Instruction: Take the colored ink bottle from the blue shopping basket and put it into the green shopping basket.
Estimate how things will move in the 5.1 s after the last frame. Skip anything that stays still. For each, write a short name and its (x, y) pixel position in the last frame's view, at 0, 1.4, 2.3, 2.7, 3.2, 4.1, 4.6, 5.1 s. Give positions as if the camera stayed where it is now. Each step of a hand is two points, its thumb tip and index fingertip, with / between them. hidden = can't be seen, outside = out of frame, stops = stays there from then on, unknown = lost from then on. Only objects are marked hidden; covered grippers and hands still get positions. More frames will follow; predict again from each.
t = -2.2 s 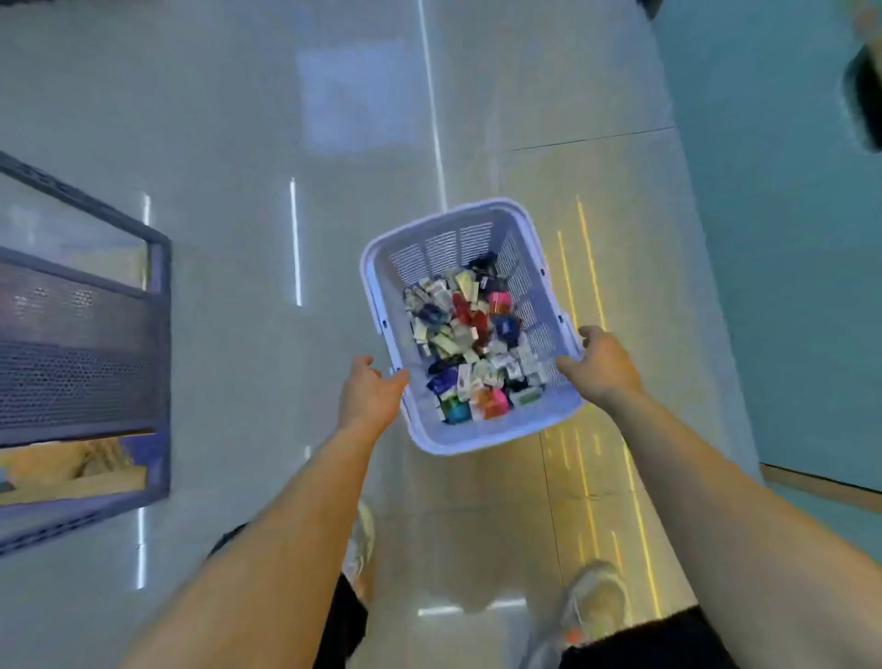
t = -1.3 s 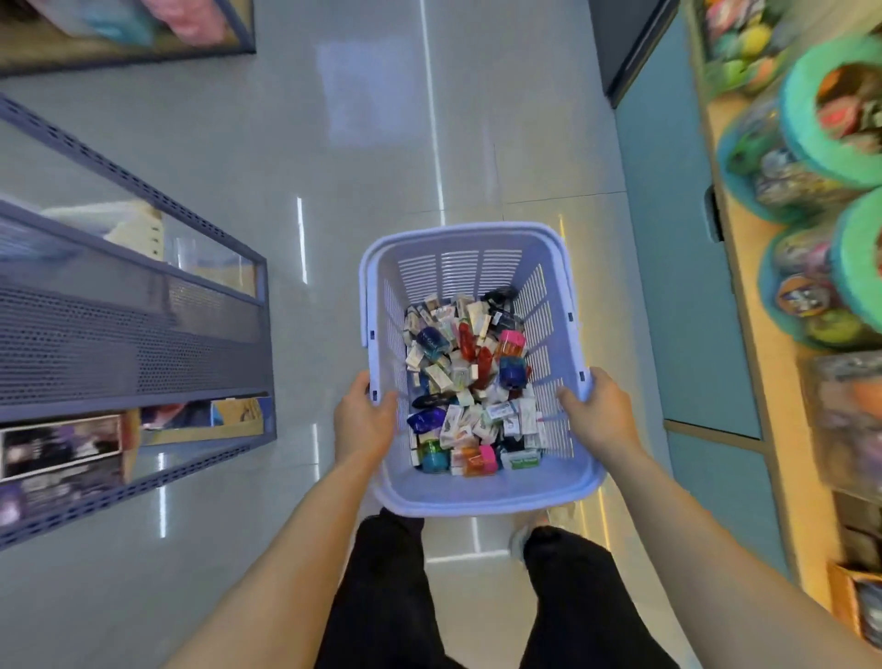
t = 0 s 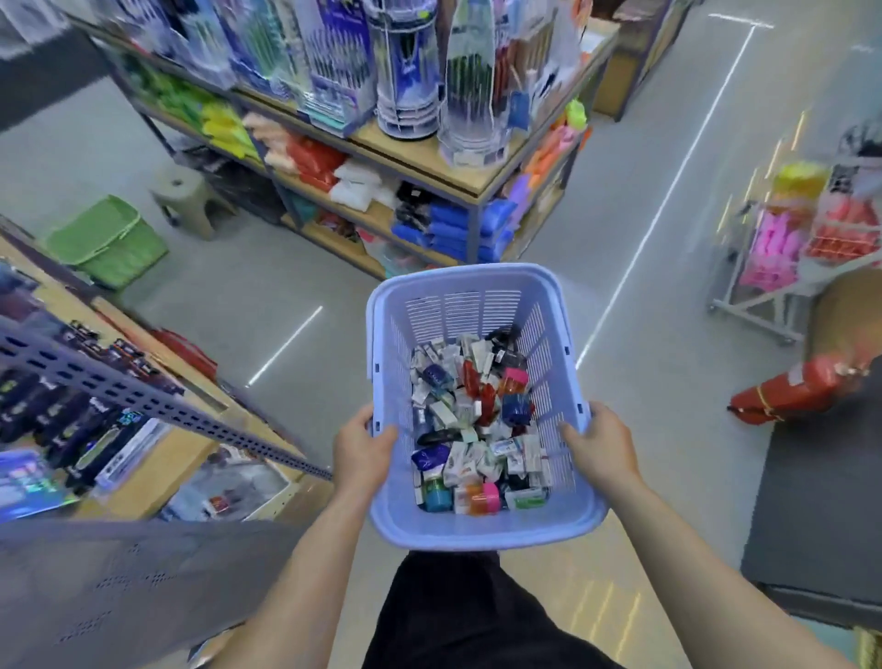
blue shopping basket: (480, 407) (180, 140) (36, 64) outside outside (28, 129) (102, 215) (145, 256)
left hand: (397, 425)/(402, 406) (136, 167)/(127, 158) outside outside outside (56, 128)/(45, 131) (123, 213)/(123, 218) (170, 256)/(167, 260)
right hand: (563, 422)/(570, 419) (227, 117)/(227, 116) (74, 42)/(75, 43) outside outside (5, 111)/(7, 112) (84, 200)/(83, 205) (130, 242)/(127, 245)

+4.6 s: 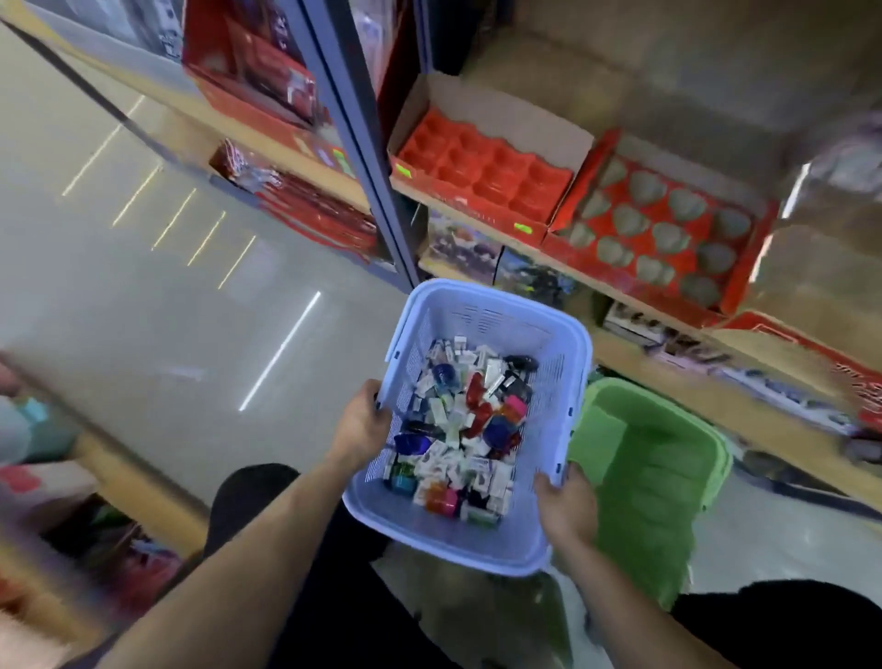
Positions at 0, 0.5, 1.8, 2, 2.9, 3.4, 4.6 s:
red ink bottle: (475, 389) (475, 389) (464, 394) (463, 391) (457, 385) (495, 397) hidden
red ink bottle: (480, 418) (480, 418) (469, 419) (464, 417) (455, 410) (519, 404) (609, 427)
orange bottle with pink cap: (513, 408) (513, 408) (479, 416) (472, 416) (467, 409) (541, 429) hidden
dark teal ink bottle: (444, 377) (444, 377) (448, 389) (452, 392) (442, 386) (476, 394) (544, 514)
left hand: (381, 407)/(384, 396) (398, 403)/(402, 397) (472, 403)/(461, 387) (468, 395)/(461, 386) (457, 390)/(453, 380) (491, 393)/(486, 387) (482, 415)/(479, 407)
right hand: (543, 473)/(560, 473) (514, 449)/(527, 449) (465, 419)/(492, 403) (452, 422)/(476, 408) (446, 414)/(458, 406) (520, 413)/(528, 408) (536, 417)/(537, 407)

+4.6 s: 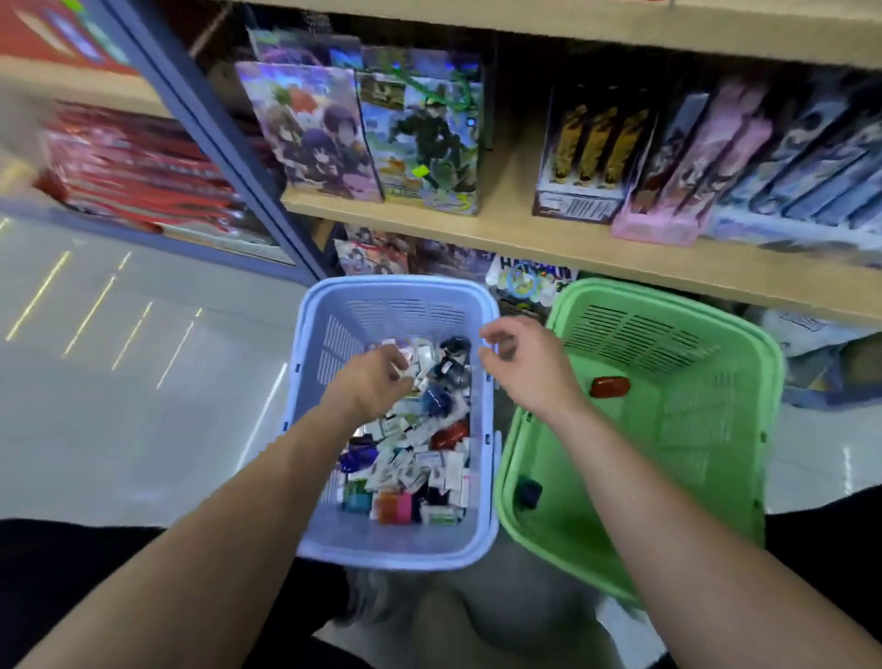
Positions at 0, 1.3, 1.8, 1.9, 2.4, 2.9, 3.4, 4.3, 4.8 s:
red ink bottle: (449, 436) (449, 436) (449, 436) (449, 436) (449, 436) (453, 427) (498, 333) (576, 444) (576, 444)
navy ink bottle: (436, 401) (371, 386) (368, 390) (368, 392) (406, 399) (433, 374) (471, 339) (518, 424) (536, 457)
pair of black ink bottles: (453, 360) (452, 351) (450, 357) (450, 358) (462, 337) (523, 373) (575, 349) (594, 412) (628, 409)
left hand: (409, 380)/(404, 372) (392, 392)/(367, 378) (388, 395)/(369, 382) (387, 395)/(365, 384) (415, 415)/(408, 408) (445, 438)/(443, 426) (498, 352)/(489, 344) (587, 446)/(576, 410) (362, 404)/(358, 382)
right hand: (482, 351)/(479, 337) (429, 360)/(446, 332) (420, 367)/(440, 342) (423, 362)/(439, 341) (421, 346)/(429, 321) (488, 385)/(495, 358) (555, 359)/(572, 333) (611, 410)/(624, 394) (457, 360)/(460, 340)

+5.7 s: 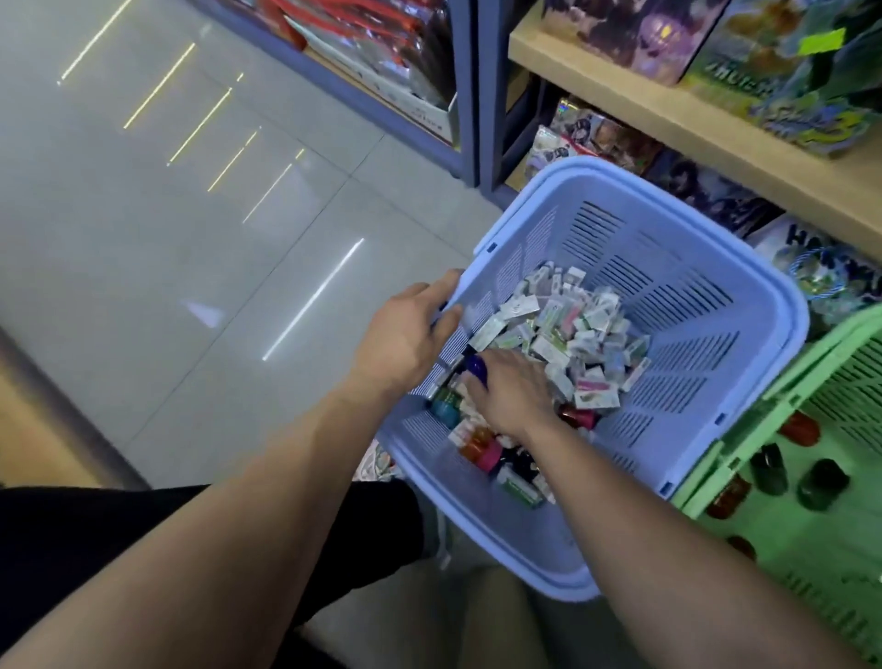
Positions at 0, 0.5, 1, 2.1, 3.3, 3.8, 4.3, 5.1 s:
cobalt blue ink bottle: (474, 368) (449, 391) (628, 317) (740, 314) (697, 315) (569, 329) (566, 319) (880, 477)
green bottle with teal cap: (446, 407) (506, 372) (587, 325) (693, 319) (657, 323) (557, 348) (550, 335) (848, 492)
orange bottle with pink cap: (481, 448) (481, 448) (481, 448) (511, 387) (509, 390) (503, 398) (505, 379) (763, 481)
teal-capped ink bottle: hidden hidden hidden hidden (525, 400) (524, 408) (531, 395) (801, 497)
left hand: (457, 303)/(461, 268) (458, 301)/(460, 270) (501, 410)/(501, 387) (511, 414)/(537, 366) (513, 419)/(520, 396) (510, 425)/(527, 391) (519, 414)/(528, 383) (791, 529)/(796, 488)
right hand: (464, 372)/(474, 363) (431, 400)/(449, 378) (602, 315)/(611, 321) (718, 311)/(713, 315) (679, 314)/(686, 312) (559, 331)/(575, 327) (559, 320)/(568, 310) (869, 488)/(864, 484)

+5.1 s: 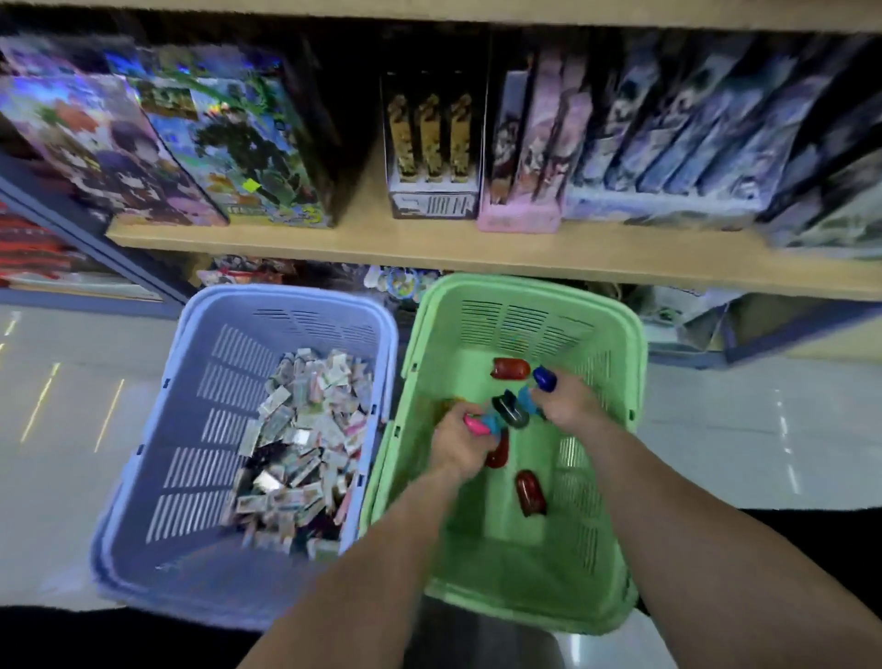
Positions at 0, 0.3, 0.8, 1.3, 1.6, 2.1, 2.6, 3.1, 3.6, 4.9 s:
cobalt blue ink bottle: (544, 378) (510, 393) hidden hidden hidden hidden hidden hidden hidden hidden
green bottle with teal cap: (528, 400) (507, 415) (441, 445) hidden hidden hidden hidden hidden hidden hidden
pink-capped ink bottle: (369, 454) (369, 454) (369, 454) (369, 454) (369, 454) (364, 456) (359, 458) (360, 449) (351, 437) (132, 439)
left hand: (496, 448)/(488, 418) (502, 439)/(475, 402) (322, 442)/(319, 425) (369, 454)/(367, 408) (351, 426)/(340, 412) (359, 453)/(366, 453) (348, 467)/(367, 437) (354, 461)/(356, 430) (342, 455)/(350, 425) (153, 426)/(120, 425)
right hand: (528, 391)/(536, 388) (516, 408)/(535, 376) (386, 367)/(398, 338) (363, 385)/(387, 331) (367, 383)/(387, 329) (363, 384)/(385, 331) (361, 384)/(385, 331) (362, 384)/(386, 332) (363, 374)/(368, 339) (261, 471)/(261, 445)

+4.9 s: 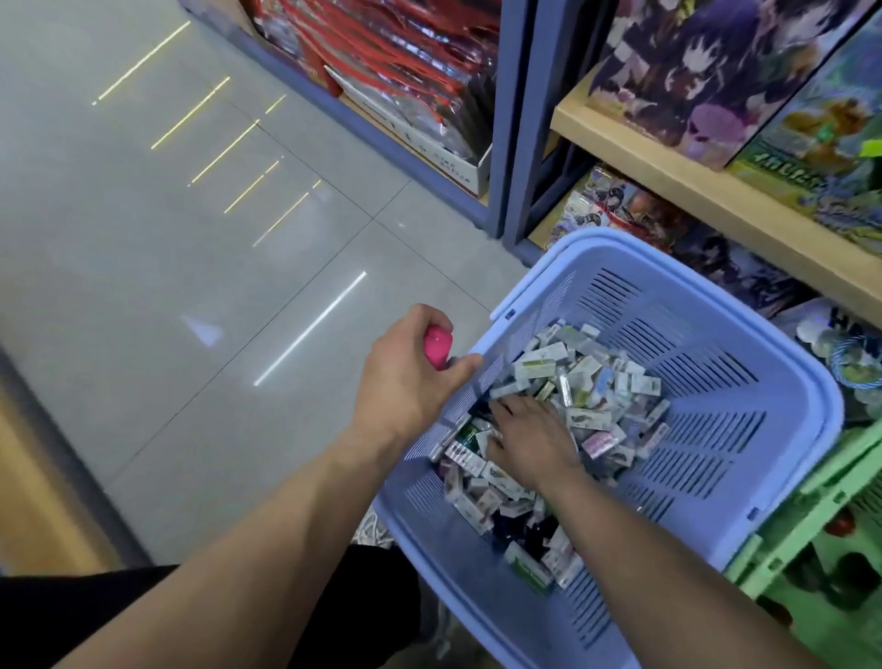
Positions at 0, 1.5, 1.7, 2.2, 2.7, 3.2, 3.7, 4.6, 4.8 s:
pink-capped ink bottle: (437, 345) (446, 343) (446, 343) (523, 411) (522, 421) (521, 428) (524, 428) outside outside
black bottle and teal-capped green bottle: hidden (464, 435) (467, 438) (679, 391) (683, 372) (673, 386) (672, 387) outside outside
dark blue ink bottle: hidden (511, 407) (511, 407) (520, 407) (526, 406) (525, 416) (527, 413) outside outside
left hand: (480, 354)/(451, 333) (484, 356)/(461, 334) (482, 354)/(460, 334) (529, 414)/(536, 411) (532, 423)/(538, 380) (536, 440)/(532, 401) (535, 443)/(535, 402) outside outside
right hand: (490, 432)/(493, 400) (447, 447)/(464, 448) (453, 444)/(465, 441) (675, 393)/(664, 376) (676, 368)/(664, 348) (664, 389)/(654, 363) (660, 398)/(651, 357) outside outside

